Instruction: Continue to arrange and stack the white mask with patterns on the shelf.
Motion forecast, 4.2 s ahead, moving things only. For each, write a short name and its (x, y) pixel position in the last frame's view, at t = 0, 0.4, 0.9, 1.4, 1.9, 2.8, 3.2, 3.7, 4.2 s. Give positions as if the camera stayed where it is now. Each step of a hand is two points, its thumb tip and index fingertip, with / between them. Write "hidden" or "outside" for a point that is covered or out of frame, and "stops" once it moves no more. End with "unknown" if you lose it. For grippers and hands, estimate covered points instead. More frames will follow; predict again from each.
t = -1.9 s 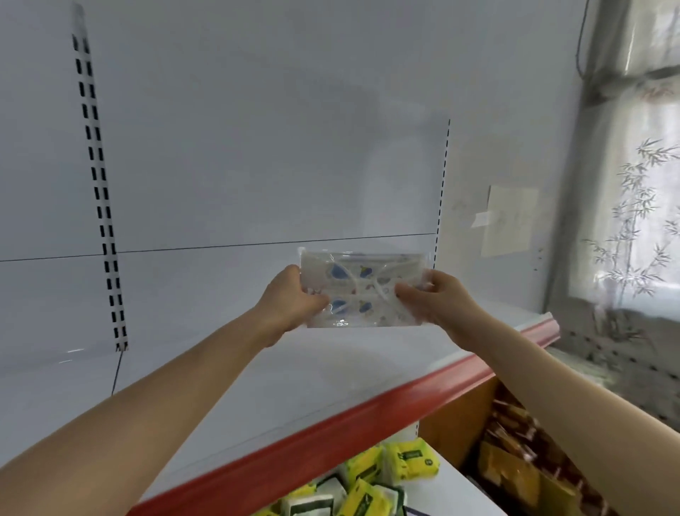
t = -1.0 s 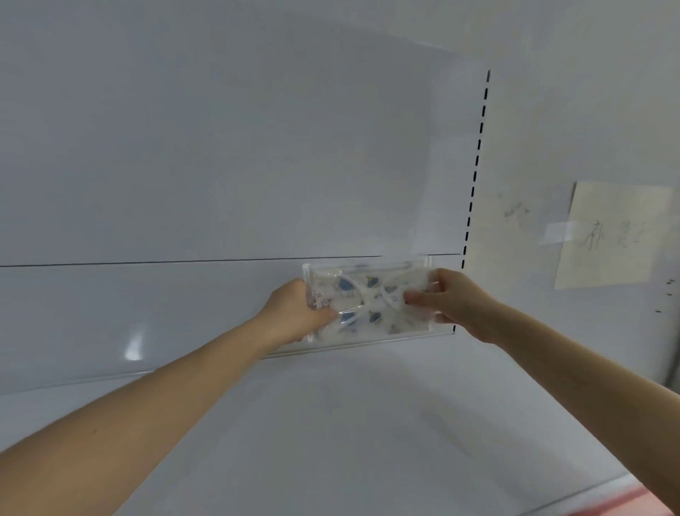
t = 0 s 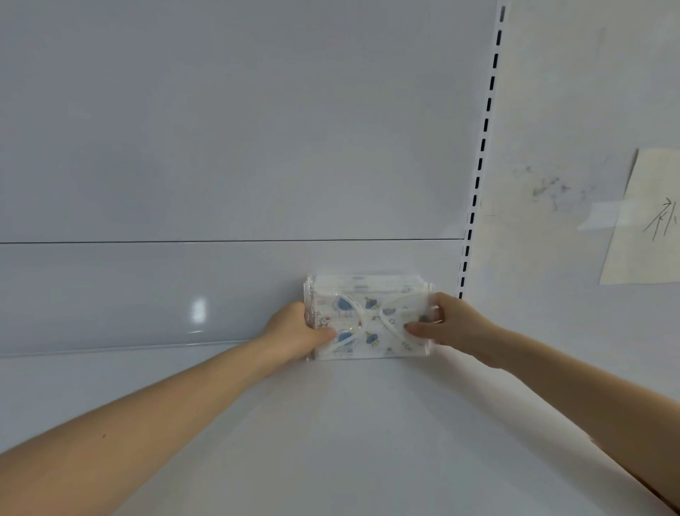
bundle of white patterned masks: (369, 319) (369, 319) (368, 319) (344, 330) stops
left hand: (336, 330)/(333, 324) (335, 338)/(331, 338) (326, 340)/(295, 338) (288, 337)/(266, 310) outside unknown
right hand: (405, 328)/(408, 313) (408, 339)/(431, 331) (416, 329)/(436, 302) (372, 277)/(388, 252) outside outside outside outside outside

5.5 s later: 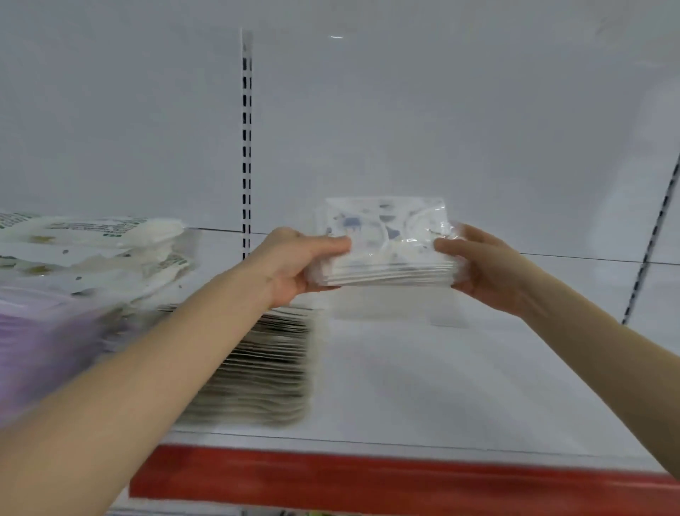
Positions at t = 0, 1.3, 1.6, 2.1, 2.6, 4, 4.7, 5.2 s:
bundle of white patterned masks: (387, 240) outside outside outside outside outside outside outside
left hand: (351, 248)/(339, 248) outside outside outside outside outside outside outside
right hand: (431, 245)/(424, 231) outside outside outside outside outside outside outside

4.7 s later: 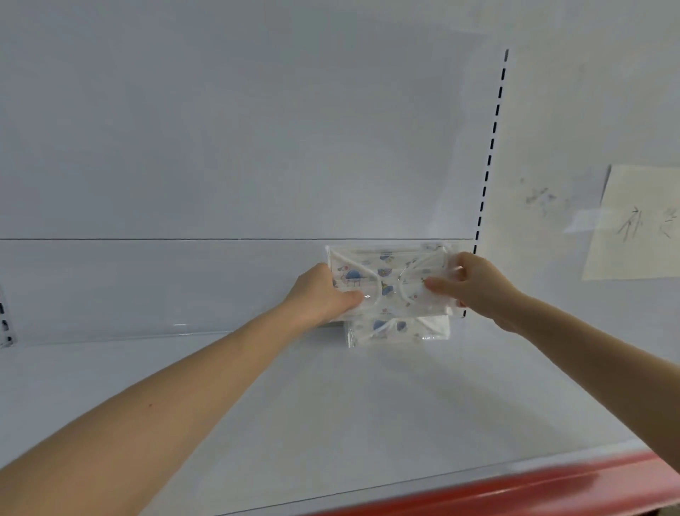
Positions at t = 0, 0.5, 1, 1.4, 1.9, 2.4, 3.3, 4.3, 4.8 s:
bundle of white patterned masks: (391, 282) (401, 325) (408, 326) stops
left hand: (364, 295)/(347, 289) (371, 332)/(368, 317) (392, 334)/(352, 337) (362, 366)/(327, 363) outside unknown
right hand: (422, 279)/(433, 269) (432, 317)/(446, 313) (439, 319)/(469, 326) (436, 279)/(440, 268) outside outside outside outside outside

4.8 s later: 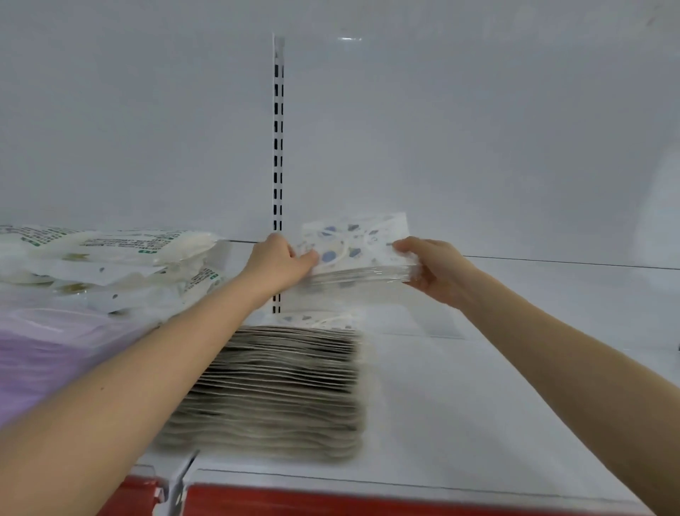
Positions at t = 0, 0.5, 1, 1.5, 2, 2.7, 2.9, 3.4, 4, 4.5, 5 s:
bundle of white patterned masks: (354, 249) (475, 266) (550, 370) (640, 343) outside outside outside outside outside outside outside
left hand: (317, 250)/(300, 266) (444, 287)/(435, 271) (549, 407)/(522, 371) (624, 355)/(587, 332) outside outside outside outside outside outside outside
right hand: (392, 249)/(388, 249) (543, 288)/(530, 275) (625, 397)/(624, 393) outside outside outside outside outside outside outside outside

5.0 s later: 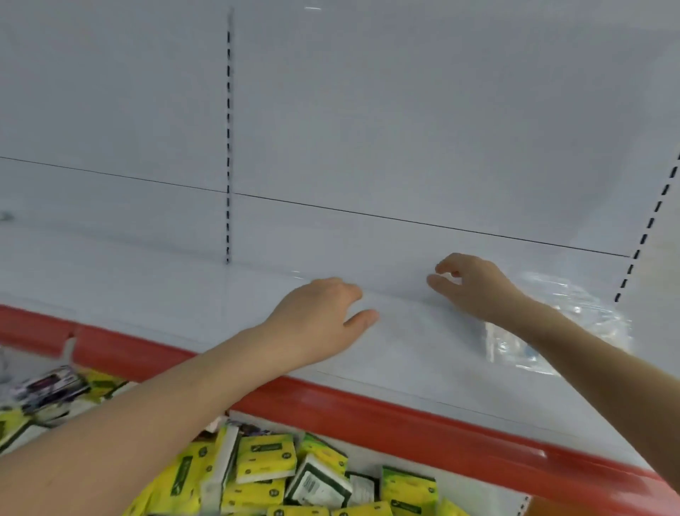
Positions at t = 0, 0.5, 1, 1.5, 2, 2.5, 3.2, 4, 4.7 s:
bundle of white patterned masks: outside outside outside outside outside outside outside outside (10, 211)
left hand: (377, 307)/(357, 294) outside outside outside outside outside outside outside outside
right hand: (427, 273)/(432, 268) (83, 254)/(112, 248) outside outside outside outside outside outside (19, 210)/(28, 216)

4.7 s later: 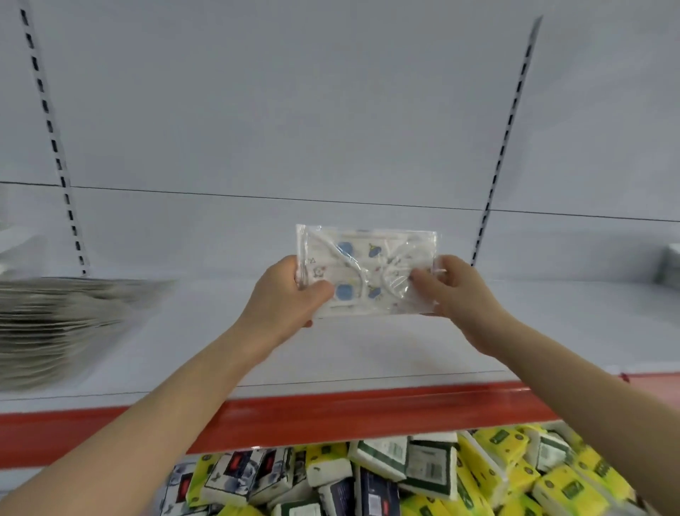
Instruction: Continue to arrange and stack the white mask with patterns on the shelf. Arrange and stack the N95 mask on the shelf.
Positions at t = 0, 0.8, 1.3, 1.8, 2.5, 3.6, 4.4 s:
bundle of white patterned masks: (368, 271) outside outside outside outside hidden hidden
left hand: (332, 285)/(327, 279) outside outside outside outside outside outside
right hand: (411, 269)/(414, 274) outside outside outside outside outside/(672, 278) (172, 356)/(174, 333)

